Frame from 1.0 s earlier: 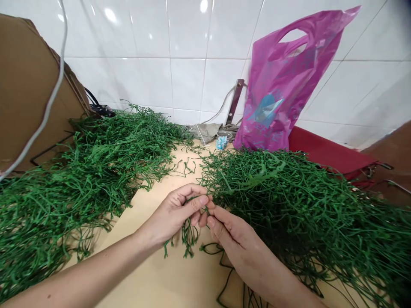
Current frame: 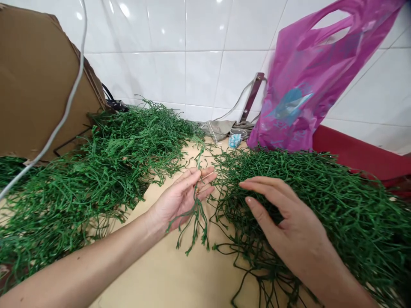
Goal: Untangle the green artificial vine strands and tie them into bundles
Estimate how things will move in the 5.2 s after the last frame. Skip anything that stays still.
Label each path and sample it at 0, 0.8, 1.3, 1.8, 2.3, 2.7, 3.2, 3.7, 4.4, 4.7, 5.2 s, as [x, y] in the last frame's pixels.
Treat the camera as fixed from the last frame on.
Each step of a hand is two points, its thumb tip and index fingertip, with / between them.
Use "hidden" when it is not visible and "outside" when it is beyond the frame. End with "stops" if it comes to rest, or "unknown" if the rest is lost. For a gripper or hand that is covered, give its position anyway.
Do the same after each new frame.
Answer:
green artificial vine sprig: [196, 197] [229, 208] [227, 201] [226, 207] [224, 205] [238, 205] [242, 208] [222, 202] [229, 199] [225, 201] [228, 204]
left hand: [201, 170]/[202, 174] [232, 207]/[229, 202] [229, 202]/[223, 203] [231, 212]/[220, 204] [232, 201]/[218, 201] [221, 204]/[226, 206] [225, 205]/[226, 205] [231, 206]/[220, 204] [229, 206]/[224, 207] [226, 200]/[220, 204] [230, 204]/[222, 209]
right hand: [251, 195]/[240, 185] [237, 203]/[231, 200] [241, 200]/[232, 199] [235, 206]/[228, 204] unknown

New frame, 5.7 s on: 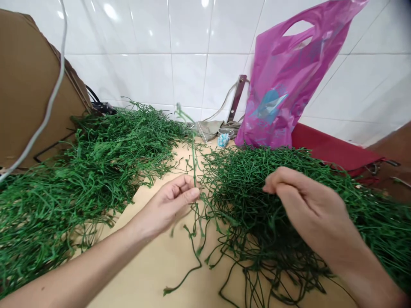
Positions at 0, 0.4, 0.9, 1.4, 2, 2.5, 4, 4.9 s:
green artificial vine sprig: [196, 190] [204, 194] [207, 201] [209, 204] [222, 205] [214, 202] [203, 207] [196, 195]
left hand: [205, 190]/[198, 197] [209, 193]/[200, 196] [215, 202]/[209, 200] [215, 205]/[208, 203] [217, 209]/[213, 208] [218, 208]/[211, 207] [213, 195]/[208, 204] [209, 190]/[200, 189]
right hand: [270, 187]/[264, 199] [226, 201]/[220, 193] [218, 203]/[212, 204] [216, 205]/[213, 204] [224, 206]/[216, 209] [220, 204]/[216, 211] [217, 208]/[213, 222] [215, 204]/[209, 202]

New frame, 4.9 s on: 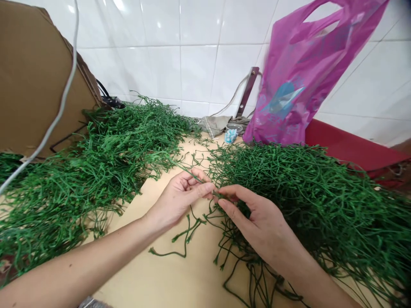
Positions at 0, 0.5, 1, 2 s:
left hand: [215, 184]/[206, 183] [218, 185]/[214, 191] [218, 187]/[212, 193] [202, 165]/[203, 185]
right hand: [221, 198]/[215, 196] [227, 196]/[217, 198] [227, 205]/[222, 207] [220, 198]/[213, 210]

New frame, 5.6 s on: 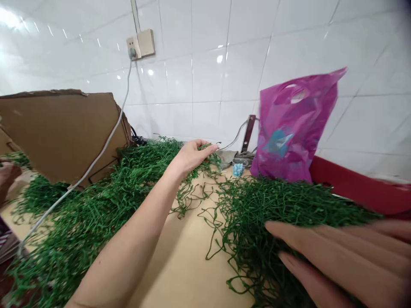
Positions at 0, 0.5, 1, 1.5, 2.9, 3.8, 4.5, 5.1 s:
green artificial vine sprig: [204, 163] [233, 150] [227, 150] [228, 149] [226, 151] [234, 169] [230, 156] [232, 159]
left hand: [221, 147]/[214, 153] [230, 145]/[239, 141] [216, 151]/[222, 150] [205, 143]/[209, 138] [236, 135]/[234, 142] [247, 156]/[233, 164] [238, 140]/[223, 152] [238, 148]/[222, 158]

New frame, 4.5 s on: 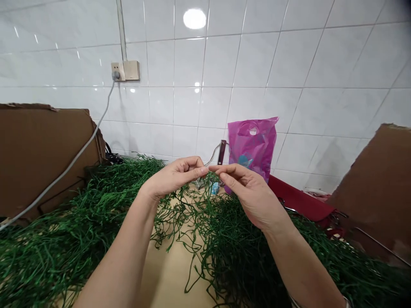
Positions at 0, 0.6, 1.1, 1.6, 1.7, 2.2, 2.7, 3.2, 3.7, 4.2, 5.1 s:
green artificial vine sprig: [207, 181] [208, 182] [219, 189] [224, 199] [214, 187] [212, 186] [215, 185] [219, 199] [216, 183] [216, 191] [215, 179]
left hand: [212, 168]/[201, 177] [212, 174]/[200, 182] [221, 185]/[208, 191] [232, 184]/[215, 191] [223, 171]/[208, 182] [219, 174]/[210, 183] [220, 184]/[218, 189] [223, 191]/[220, 197] [220, 177]/[214, 185] [220, 186]/[214, 194] [221, 173]/[220, 176]
right hand: [218, 175]/[213, 172] [220, 179]/[218, 180] [225, 181]/[228, 186] [250, 172]/[250, 179] [262, 173]/[263, 178] [226, 176]/[220, 180] [222, 182]/[222, 185] [239, 184]/[233, 189] [220, 179]/[215, 173] [223, 185]/[220, 188] [223, 176]/[215, 178]

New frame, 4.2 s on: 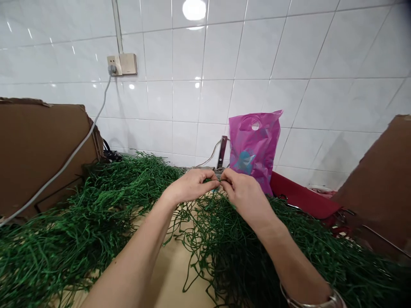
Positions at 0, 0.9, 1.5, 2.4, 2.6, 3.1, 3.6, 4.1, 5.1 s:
green artificial vine sprig: [216, 188] [214, 176] [216, 180] [218, 183] [220, 181] [214, 180] [222, 175] [213, 181] [207, 186]
left hand: [220, 183]/[214, 191] [221, 169]/[220, 173] [220, 176]/[220, 177] [222, 183]/[219, 191] [222, 182]/[217, 191] [227, 170]/[226, 183] [229, 174]/[225, 177] [228, 165]/[222, 165] [225, 160]/[222, 163]
right hand: [223, 182]/[220, 185] [222, 172]/[215, 175] [216, 180]/[217, 181] [226, 181]/[229, 194] [226, 182]/[232, 197] [244, 197]/[244, 206] [220, 176]/[210, 171] [220, 171]/[223, 186] [222, 175]/[216, 171]

